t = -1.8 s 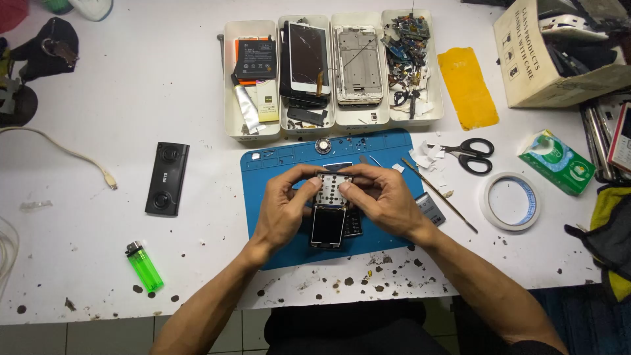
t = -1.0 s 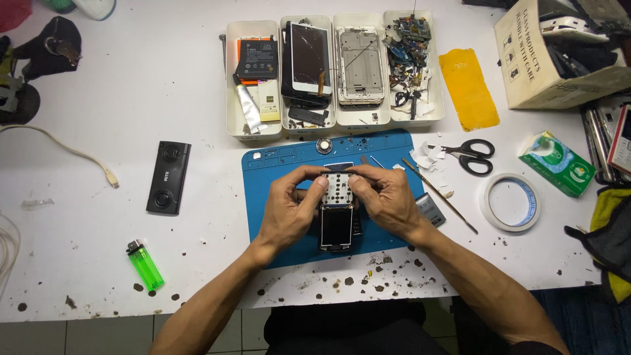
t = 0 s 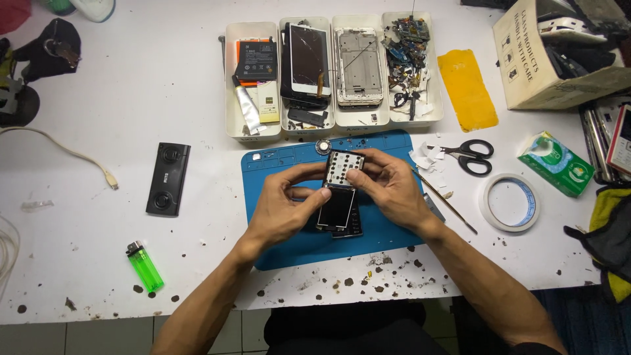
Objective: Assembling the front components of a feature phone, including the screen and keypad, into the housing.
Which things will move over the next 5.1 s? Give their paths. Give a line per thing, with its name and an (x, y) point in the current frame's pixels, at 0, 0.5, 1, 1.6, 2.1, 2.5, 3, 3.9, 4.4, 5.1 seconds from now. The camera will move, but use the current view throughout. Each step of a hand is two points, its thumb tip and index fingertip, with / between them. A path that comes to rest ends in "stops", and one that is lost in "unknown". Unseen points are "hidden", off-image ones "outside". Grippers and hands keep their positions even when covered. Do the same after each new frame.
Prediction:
phone body with exposed screen and keypad board: (340, 190) (337, 190) (344, 174) (338, 181) (329, 183) (328, 193) (329, 201) (298, 207) (299, 214) (298, 213)
left hand: (328, 190)/(331, 164) (327, 189)/(328, 165) (329, 199)/(333, 168) (317, 187)/(313, 152) (317, 177)/(312, 154) (324, 182)/(322, 156) (325, 182)/(326, 157) (293, 192)/(293, 172) (265, 239)/(294, 231) (250, 238)/(286, 219)
right hand: (346, 173)/(341, 153) (343, 192)/(343, 155) (348, 168)/(348, 149) (354, 190)/(349, 160) (334, 207)/(330, 184) (333, 190)/(327, 197) (333, 197)/(331, 208) (337, 219)/(327, 212) (313, 248)/(312, 231) (312, 245)/(301, 215)

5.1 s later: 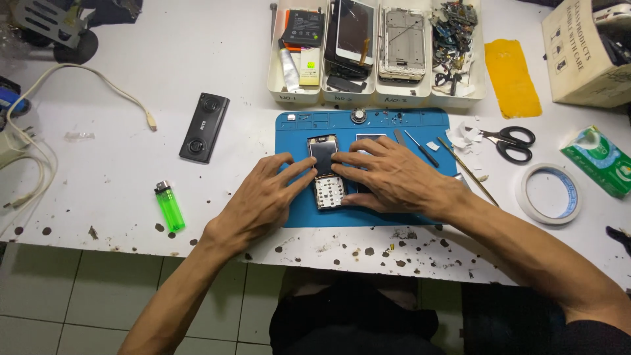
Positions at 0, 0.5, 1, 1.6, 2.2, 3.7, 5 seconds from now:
left hand: (278, 186)/(316, 172) (301, 137)/(315, 126) outside (311, 151)/(317, 132) (302, 185)/(325, 187) (300, 187)/(322, 188) (359, 209)/(367, 188)
right hand: (340, 199)/(333, 169) (339, 136)/(333, 132) unknown

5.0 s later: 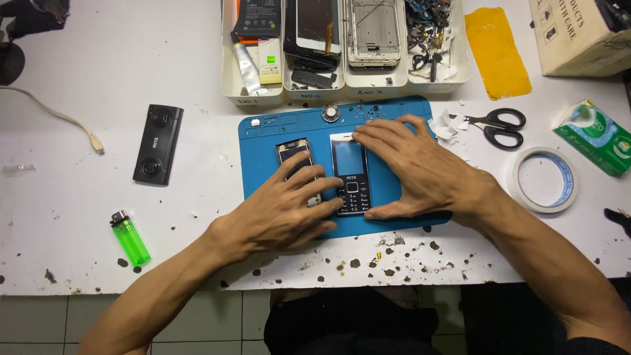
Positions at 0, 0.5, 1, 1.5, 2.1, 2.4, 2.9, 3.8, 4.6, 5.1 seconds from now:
black phone front cover with keypad: (350, 175) (344, 155) (341, 147) (341, 151) (342, 153) (341, 155) (342, 153) (341, 147) (340, 143) (342, 155)
left hand: (335, 225)/(342, 199) (339, 190)/(336, 165) (335, 189)/(335, 152) (335, 196)/(334, 158) (328, 188)/(335, 163) (326, 179)/(335, 167) (330, 179)/(339, 167) (336, 195)/(340, 155) (331, 188)/(335, 153) (331, 187)/(338, 172)
right hand: (368, 222)/(353, 136) (362, 214)/(381, 106) (363, 188)/(354, 153) (357, 201)/(349, 146) (360, 187)/(353, 167) (359, 181)/(352, 171) (360, 180)/(352, 172) (359, 190)/(350, 160) (356, 193)/(345, 166) (358, 186)/(353, 178)

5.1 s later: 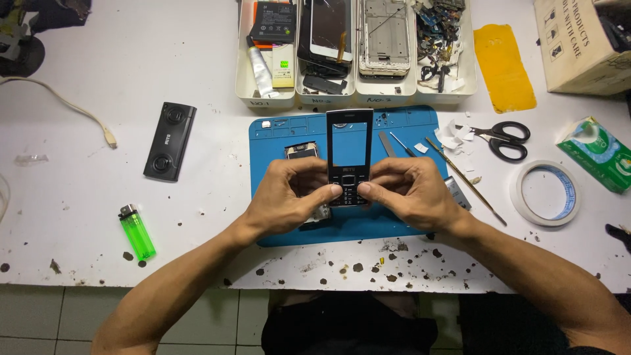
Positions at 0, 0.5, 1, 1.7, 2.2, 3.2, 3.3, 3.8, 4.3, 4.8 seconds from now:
phone body with exposed screen and keypad board: (308, 183) (308, 183) (308, 183) (308, 183) (307, 191) (327, 188) (327, 188) (331, 186) stops
black phone front cover with keypad: (349, 159) (347, 157) (359, 156) (395, 121) (387, 124) (332, 180) (336, 171) (418, 136) (416, 144) (408, 149)
left hand: (338, 189)/(345, 174) (336, 175)/(340, 180) (339, 178)/(356, 171) (271, 164)/(319, 152) (273, 179)/(303, 152) (291, 202)/(307, 135) (288, 201)/(306, 135) (289, 196)/(305, 151) (293, 200)/(306, 155) (295, 199)/(306, 156)
right hand: (364, 189)/(359, 181) (363, 185)/(360, 165) (356, 207)/(361, 148) (388, 174)/(384, 120) (384, 179)/(379, 126) (364, 205)/(357, 164) (366, 202)/(360, 159) (398, 196)/(375, 136) (401, 203)/(375, 146) (394, 204)/(368, 152)

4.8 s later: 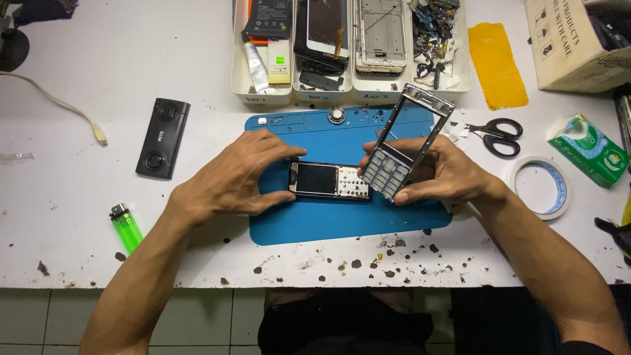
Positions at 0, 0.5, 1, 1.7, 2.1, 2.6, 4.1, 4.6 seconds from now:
black phone front cover with keypad: (407, 145) (407, 146) (391, 143) (351, 164) (336, 173) (330, 176) stops
left hand: (293, 196)/(304, 153) (294, 195)/(305, 154) (297, 193)/(305, 147) (297, 196)/(310, 140) (298, 200)/(310, 132) (294, 197)/(301, 150) (295, 196)/(300, 166) (296, 196)/(300, 168)
right hand: (393, 200)/(367, 148) (394, 200)/(367, 149) (383, 197)/(370, 140) (372, 194)/(365, 142) (365, 198)/(360, 149) (362, 199)/(356, 154) stops

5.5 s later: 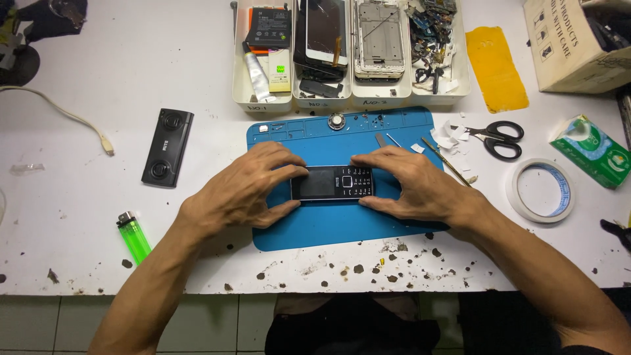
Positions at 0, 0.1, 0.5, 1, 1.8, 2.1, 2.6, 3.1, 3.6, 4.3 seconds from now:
phone body with exposed screen and keypad board: (332, 185) (333, 185) (333, 183) (335, 175) (334, 176) (335, 183) (335, 191) (335, 188) (346, 183) (343, 167)
black phone front cover with keypad: (332, 183) (333, 183) (333, 181) (335, 171) (334, 171) (335, 178) (335, 187) (335, 184) (345, 177) (342, 165)
left hand: (298, 201)/(306, 176) (298, 200)/(306, 179) (302, 200)/(306, 182) (316, 193)/(326, 173) (314, 183)/(324, 169) (314, 188)/(323, 178) (321, 197)/(331, 186) (313, 195)/(325, 182) (311, 186)/(323, 173) (315, 187)/(311, 133)
right hand: (363, 198)/(353, 157) (363, 197)/(353, 157) (364, 200)/(352, 164) (361, 182)/(350, 170) (355, 178)/(347, 168) (355, 185)/(346, 173) (350, 194)/(338, 182) (358, 191)/(344, 180) (374, 190)/(361, 171) (377, 173)/(368, 139)

